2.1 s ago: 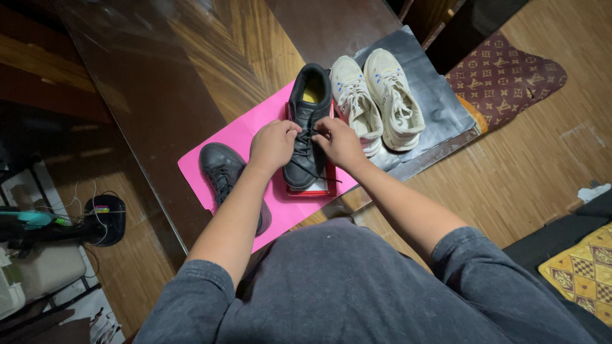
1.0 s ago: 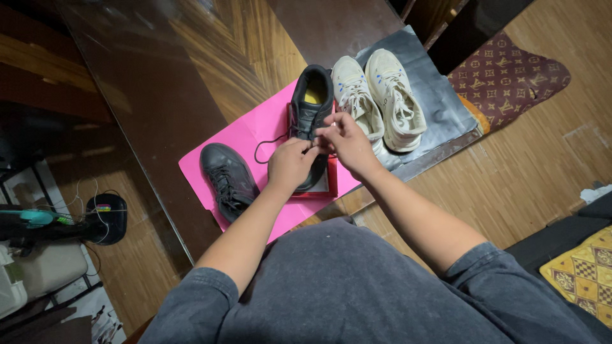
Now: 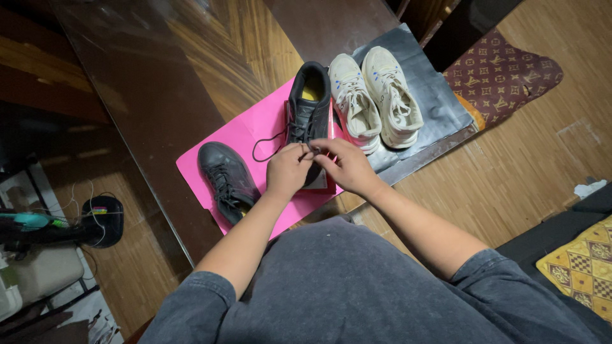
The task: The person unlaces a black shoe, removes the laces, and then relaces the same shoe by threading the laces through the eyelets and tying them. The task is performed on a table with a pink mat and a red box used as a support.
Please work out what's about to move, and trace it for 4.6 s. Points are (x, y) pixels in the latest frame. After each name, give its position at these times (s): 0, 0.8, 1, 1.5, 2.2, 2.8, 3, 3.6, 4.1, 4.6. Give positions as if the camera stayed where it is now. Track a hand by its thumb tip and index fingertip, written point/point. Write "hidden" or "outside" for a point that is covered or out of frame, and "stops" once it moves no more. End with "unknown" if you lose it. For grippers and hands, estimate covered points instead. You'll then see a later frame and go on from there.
black sneaker with yellow insole: (308, 120) (308, 120) (307, 126) (311, 128) (309, 132) stops
black shoelace: (301, 139) (298, 143) (296, 145) (300, 145) (299, 149) (368, 160) (345, 149) (329, 150) (301, 148) (301, 148)
left hand: (312, 155)/(312, 147) (303, 149)/(310, 151) (312, 147)/(317, 155) (308, 160)/(302, 147) (303, 157)/(299, 145) (291, 157)/(288, 143) (292, 151)/(292, 135) (299, 143)/(301, 130) (293, 137)/(293, 132) (300, 144)/(295, 136)
right hand: (322, 159)/(318, 149) (315, 160)/(314, 167) (312, 166)/(312, 175) (319, 142)/(317, 146) (335, 150)/(334, 154) (460, 167)/(452, 174) (478, 157)/(466, 170) (392, 173)/(395, 167) (305, 148)/(310, 126) (309, 142)/(317, 131)

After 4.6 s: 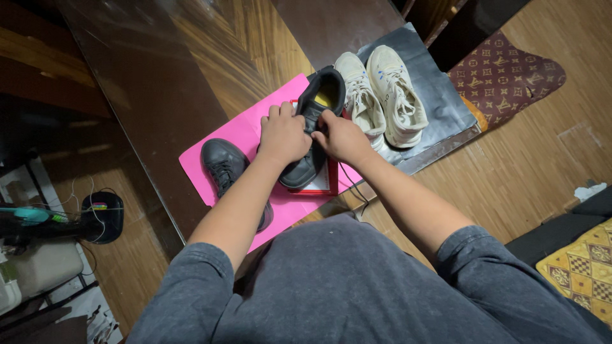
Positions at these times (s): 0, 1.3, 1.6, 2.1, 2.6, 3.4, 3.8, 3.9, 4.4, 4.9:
black shoelace: (346, 177) (302, 144) (300, 145) (296, 146) (297, 146) (283, 159) (305, 159) stops
left hand: (306, 138)/(300, 129) (295, 135)/(295, 137) (287, 140)/(290, 146) (283, 151)/(294, 168) (289, 157)/(294, 166) (98, 164)/(111, 164) (163, 174)/(151, 167) (194, 161)/(178, 148) (306, 141)/(309, 127) (305, 121)/(301, 111)
right hand: (314, 136)/(323, 124) (318, 147)/(316, 113) (319, 151)/(316, 109) (303, 169)/(295, 158) (309, 177)/(306, 160) (318, 155)/(323, 147) (320, 160)/(324, 150) (320, 160)/(323, 151) (322, 160)/(319, 140) (326, 153)/(318, 137)

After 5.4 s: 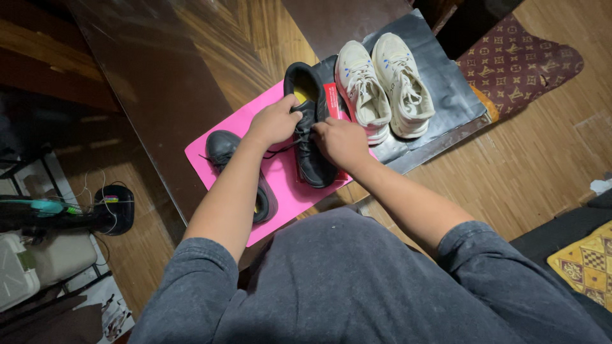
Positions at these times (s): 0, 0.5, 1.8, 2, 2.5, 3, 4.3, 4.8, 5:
black shoelace: (302, 141) (304, 140) (306, 144) (296, 143) (312, 166) (337, 141) (322, 135) stops
left hand: (300, 115)/(297, 107) (299, 113)/(293, 105) (296, 131)/(301, 129) (258, 126)/(269, 130) (204, 176)/(225, 170) (285, 162)/(279, 152) (311, 159)/(294, 159) (271, 152)/(270, 158) (235, 148)/(237, 153)
right hand: (313, 137)/(317, 132) (323, 143)/(323, 144) (324, 135)/(313, 117) (326, 141)/(320, 120) (361, 159)/(363, 155) (498, 114)/(497, 129) (401, 100)/(394, 117) (507, 103)/(495, 123) (515, 108)/(502, 128)

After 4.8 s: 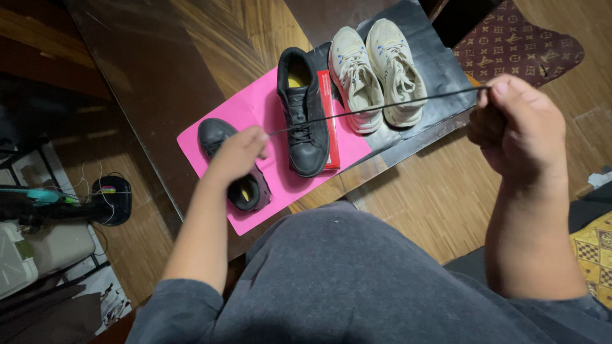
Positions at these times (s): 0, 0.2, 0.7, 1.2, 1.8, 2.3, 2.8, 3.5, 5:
black shoelace: (320, 119) (317, 119) (303, 125) (301, 133) (295, 133) (297, 101) (306, 127) (306, 137) (303, 135)
left hand: (265, 137)/(264, 144) (228, 133)/(230, 138) (110, 157)/(120, 169) (253, 148)/(248, 129) (274, 116)/(275, 131) (252, 54)/(230, 33) (300, 127)/(293, 125) (297, 139)/(298, 133) (286, 132)/(287, 126)
right hand: (500, 87)/(487, 107) (508, 93)/(494, 114) (532, 95)/(522, 112) (371, 121)/(372, 119) (300, 148)/(300, 135) (302, 146)/(304, 133) (304, 139)/(310, 134) (309, 153)/(313, 149) (310, 180)/(310, 148)

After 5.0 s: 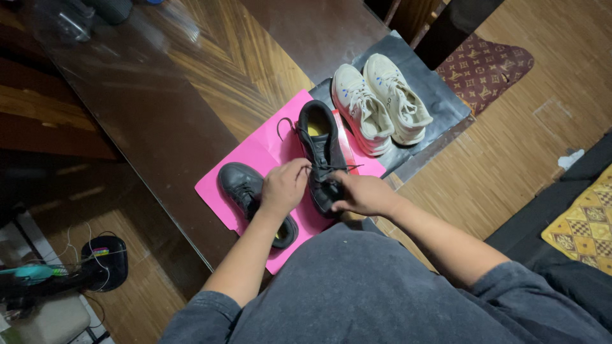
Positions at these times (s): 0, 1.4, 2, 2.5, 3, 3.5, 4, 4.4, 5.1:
black sneaker with yellow insole: (322, 158) (325, 150) (327, 150) (326, 151) (328, 151) (330, 152) (331, 153) (333, 148) (331, 154)
black shoelace: (322, 169) (330, 169) (330, 171) (328, 173) (320, 176) (319, 177) (361, 169) (370, 185) (353, 175)
left hand: (306, 169)/(306, 163) (313, 181)/(318, 161) (317, 167)/(322, 158) (315, 181)/(316, 178) (305, 165)/(307, 170) (279, 171)/(281, 176) (318, 190)/(315, 173) (351, 213)/(361, 193) (315, 179)/(315, 167)
right hand: (335, 211)/(329, 180) (330, 185)/(322, 179) (340, 193)/(338, 174) (331, 195)/(333, 189) (335, 210)/(336, 208) (373, 201)/(371, 199) (521, 157)/(513, 158) (420, 195)/(424, 196) (400, 175)/(411, 156)

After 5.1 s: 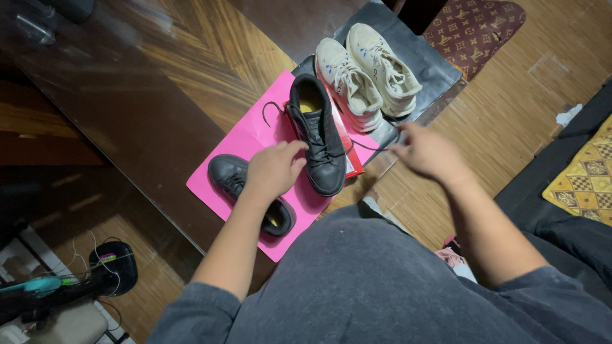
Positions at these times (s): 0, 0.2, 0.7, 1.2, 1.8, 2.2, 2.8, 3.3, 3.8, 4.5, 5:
black shoelace: (339, 151) (339, 151) (311, 141) (334, 122) (330, 127) (325, 142) (327, 147) (329, 136) (327, 143) (312, 146) (318, 152)
left hand: (304, 163)/(302, 151) (309, 156)/(305, 144) (305, 159)/(301, 144) (317, 165)/(316, 142) (320, 153)/(316, 150) (321, 158)/(317, 154) (325, 148)/(323, 154) (328, 161)/(325, 161) (331, 165)/(330, 165) (330, 173)/(329, 162) (324, 155)/(329, 160)
right hand: (391, 148)/(400, 127) (347, 161)/(346, 142) (313, 140)/(315, 137) (391, 42)/(390, 54) (349, 145)/(346, 139) (327, 145)/(328, 158) (326, 161)/(328, 165) (344, 140)/(343, 123) (351, 101)/(358, 101) (324, 145)/(329, 151) (333, 151)/(331, 157)

